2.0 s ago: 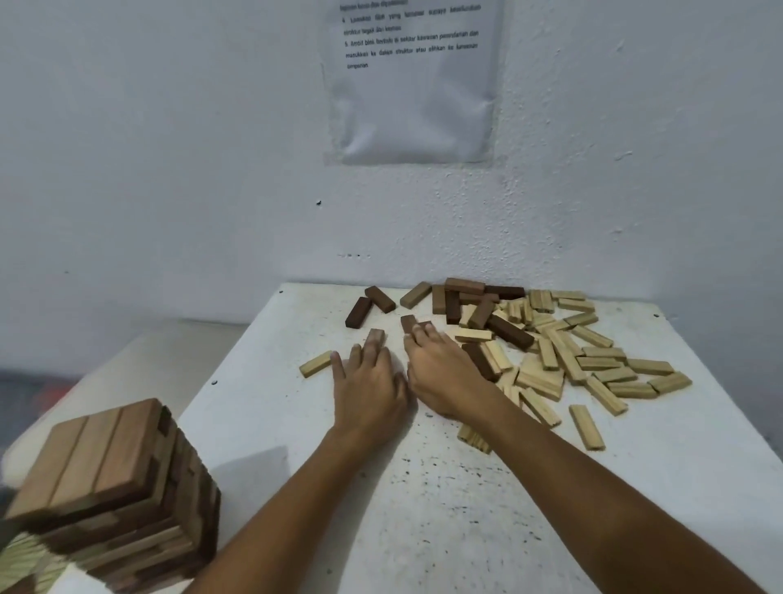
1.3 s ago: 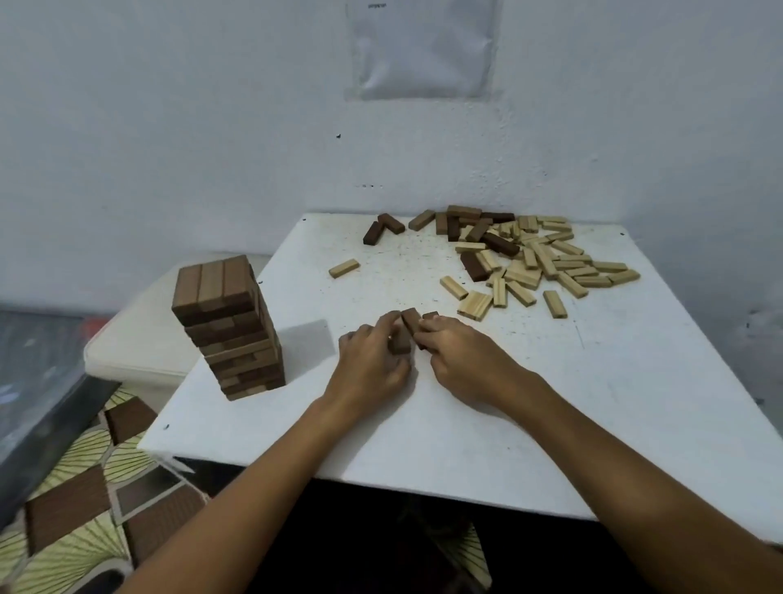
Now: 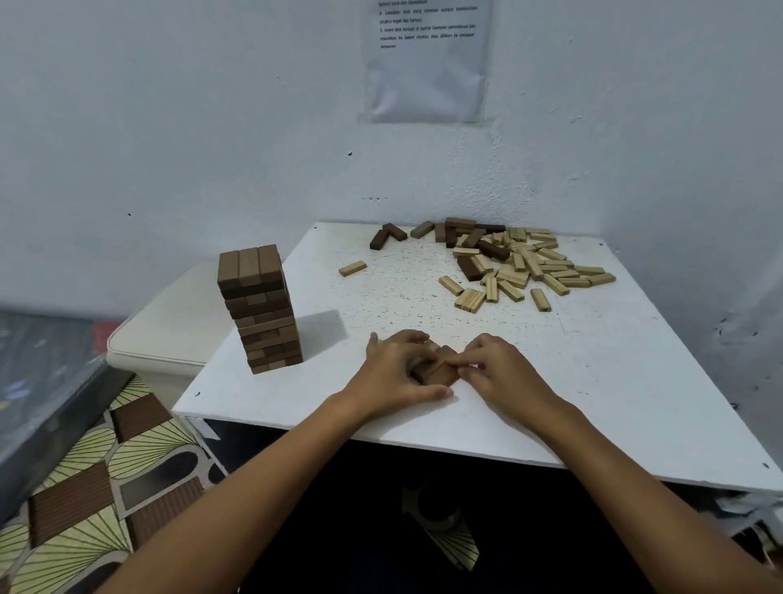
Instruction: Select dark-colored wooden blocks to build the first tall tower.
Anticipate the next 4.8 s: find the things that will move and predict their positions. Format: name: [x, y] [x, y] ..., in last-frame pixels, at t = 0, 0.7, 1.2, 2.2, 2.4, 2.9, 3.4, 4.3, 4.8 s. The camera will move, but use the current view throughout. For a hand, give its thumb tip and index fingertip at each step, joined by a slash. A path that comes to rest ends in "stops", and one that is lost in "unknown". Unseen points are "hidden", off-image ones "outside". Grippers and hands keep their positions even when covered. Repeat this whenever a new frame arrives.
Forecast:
set of three brown wooden blocks: [437, 366] [435, 367] [437, 366] [435, 368] [435, 367] [435, 368] [438, 342] [283, 208] [241, 242]
left hand: [452, 392]/[440, 355] [407, 310]/[405, 291] [407, 309]/[412, 294] [419, 395]/[417, 327] [423, 392]/[419, 327] [423, 390]/[419, 329] [425, 364]/[413, 311] [268, 224]/[245, 180] [226, 262]/[208, 225]
right hand: [459, 367]/[441, 357] [484, 310]/[472, 301] [470, 309]/[468, 294] [447, 400]/[446, 315] [448, 399]/[449, 311] [448, 396]/[452, 312] [453, 369]/[454, 292] [307, 235]/[311, 163] [262, 262]/[259, 197]

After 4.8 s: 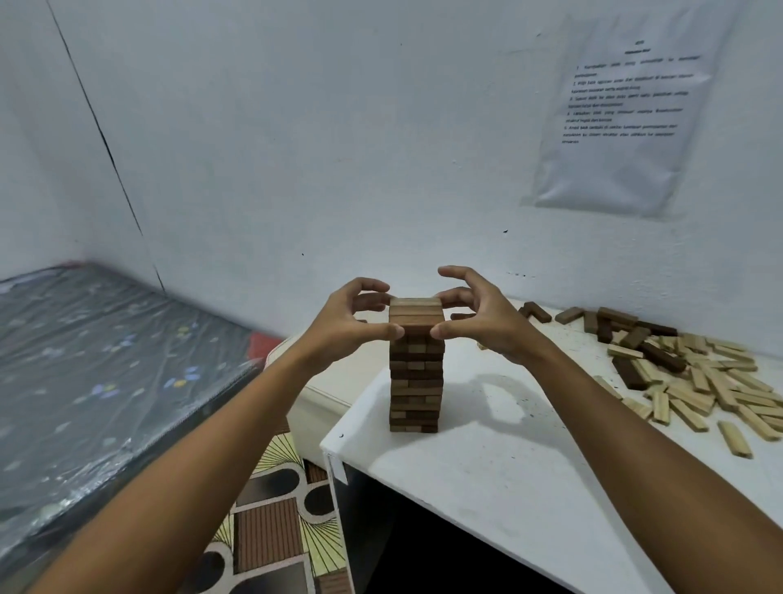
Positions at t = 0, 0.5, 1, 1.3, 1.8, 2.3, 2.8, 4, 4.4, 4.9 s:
set of three dark brown wooden blocks: [533, 311] [533, 311] [533, 311] [533, 311] [533, 311] [533, 311] [533, 311] [557, 353] [562, 398] [566, 473]
left hand: [407, 332]/[391, 292] [407, 339]/[393, 301] [407, 339]/[395, 305] [405, 319]/[398, 297] [504, 288]/[496, 263] [615, 375]/[605, 348] [562, 366]/[553, 345] [553, 356]/[554, 353] [560, 411]/[562, 418] [568, 501]/[569, 493]
right hand: [432, 335]/[436, 274] [431, 343]/[434, 282] [430, 343]/[432, 282] [434, 321]/[435, 281] [532, 290]/[529, 273] [658, 391]/[652, 370] [644, 399]/[634, 383] [581, 362]/[562, 360] [582, 406]/[558, 397] [592, 497]/[577, 473]

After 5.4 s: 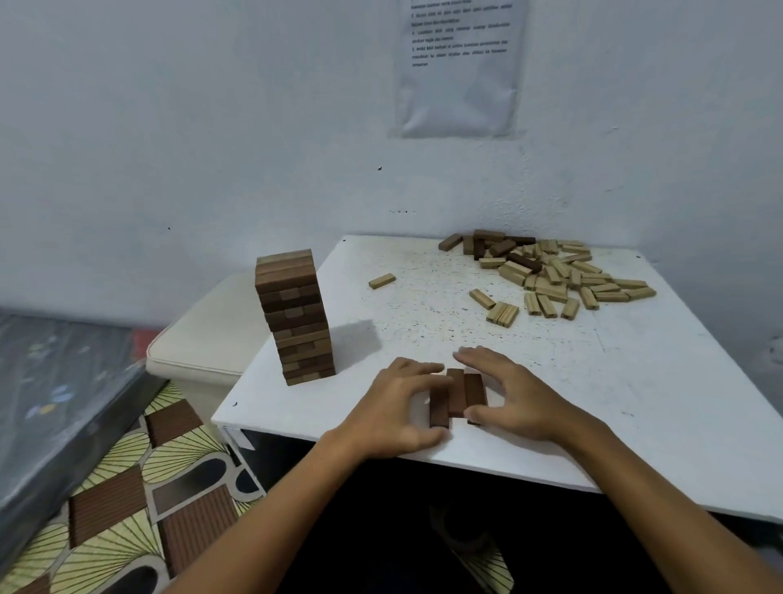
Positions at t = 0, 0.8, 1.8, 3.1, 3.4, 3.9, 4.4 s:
set of three dark brown wooden blocks: [456, 394] [458, 400] [458, 385] [282, 251] [282, 258] stops
left hand: [451, 433]/[456, 383] [463, 429]/[440, 375] [456, 413]/[430, 361] [274, 267]/[245, 234] [273, 277]/[250, 244] [278, 276]/[255, 246] [279, 275]/[260, 247]
right hand: [462, 413]/[449, 351] [472, 431]/[469, 338] [473, 416]/[462, 334] [294, 269]/[276, 200] [292, 274]/[275, 209] [297, 276]/[282, 213] [297, 275]/[284, 214]

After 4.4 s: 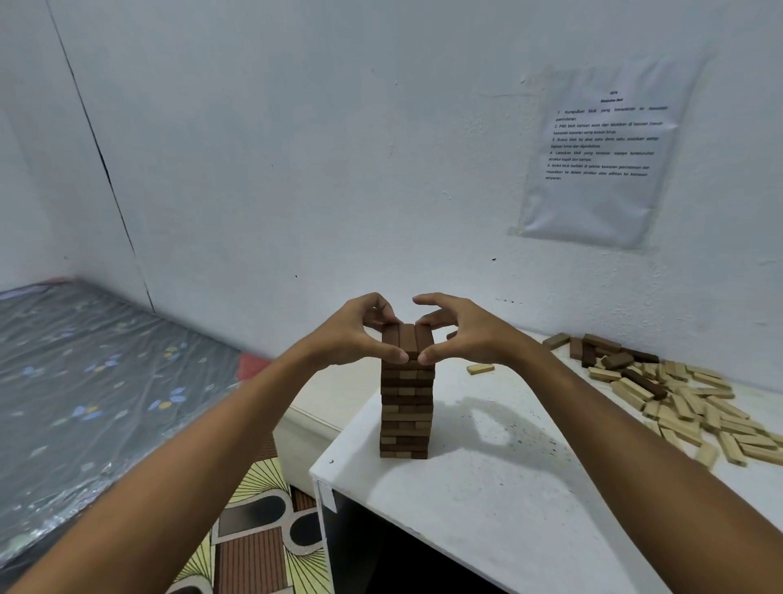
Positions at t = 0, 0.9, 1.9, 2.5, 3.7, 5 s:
set of three mixed brown wooden blocks: [591, 355] [591, 355] [591, 355] [591, 355] [567, 369] [564, 482]
left hand: [406, 359]/[389, 325] [409, 340]/[399, 316] [604, 379]/[593, 350] [590, 390]/[583, 371] [577, 381]/[572, 374] [564, 505]/[557, 503]
right hand: [417, 359]/[414, 299] [415, 338]/[414, 297] [633, 386]/[628, 361] [647, 412]/[652, 386] [607, 377]/[610, 378] [567, 520]/[575, 487]

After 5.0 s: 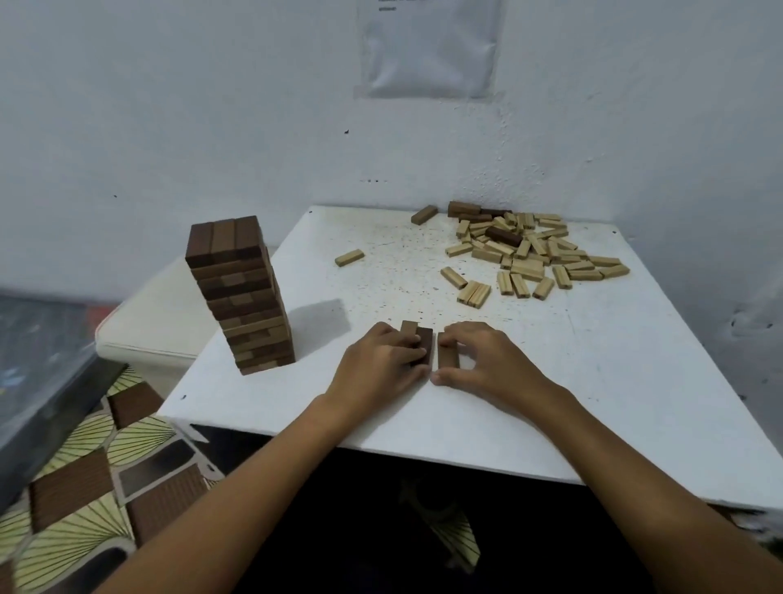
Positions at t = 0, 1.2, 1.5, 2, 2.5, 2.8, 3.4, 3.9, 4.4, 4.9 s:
set of three mixed brown wooden blocks: [425, 344] [427, 372] [428, 375] [432, 374] [433, 375] [433, 374] [434, 376] [422, 243] [265, 148] [222, 213]
left hand: [426, 364]/[423, 363] [421, 397]/[441, 337] [418, 345]/[420, 305] [391, 321]/[407, 302] [416, 404]/[417, 323] [417, 402]/[419, 326] [420, 403]/[418, 331] [406, 270]/[374, 210] [234, 161]/[198, 108] [191, 231]/[169, 187]
right hand: [429, 376]/[437, 346] [444, 391]/[433, 376] [462, 334]/[454, 315] [472, 320]/[468, 300] [447, 412]/[452, 316] [445, 409]/[454, 312] [448, 407]/[454, 319] [445, 273]/[457, 185] [285, 179]/[299, 89] [238, 230]/[242, 160]

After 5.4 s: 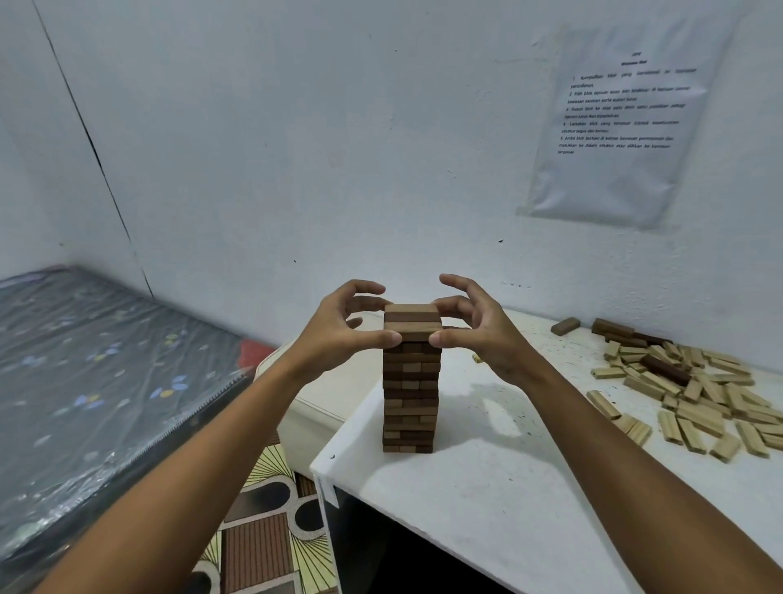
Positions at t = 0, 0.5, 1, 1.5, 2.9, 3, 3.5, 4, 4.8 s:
bunch of brown wooden blocks: [613, 329] [613, 329] [613, 329] [613, 329] [613, 329] [613, 329] [609, 324] [599, 333] [572, 347]
very dark wooden block: [652, 339] [652, 339] [652, 339] [652, 339] [652, 339] [652, 339] [643, 335] [642, 342] [638, 358]
very dark wooden block: [666, 370] [666, 370] [666, 370] [666, 370] [666, 370] [666, 370] [657, 378] [649, 386] [649, 388]
left hand: [402, 337]/[387, 294] [402, 339]/[389, 300] [401, 338]/[392, 302] [441, 283]/[435, 259] [627, 388]/[618, 377] [610, 367]/[606, 353] [640, 345]/[637, 336] [629, 348]/[623, 330] [610, 352]/[597, 344]
right hand: [429, 339]/[438, 279] [426, 341]/[436, 280] [427, 339]/[434, 281] [489, 289]/[485, 272] [685, 404]/[683, 387] [678, 386]/[676, 367] [636, 345]/[637, 332] [644, 345]/[641, 341] [648, 380]/[633, 364]

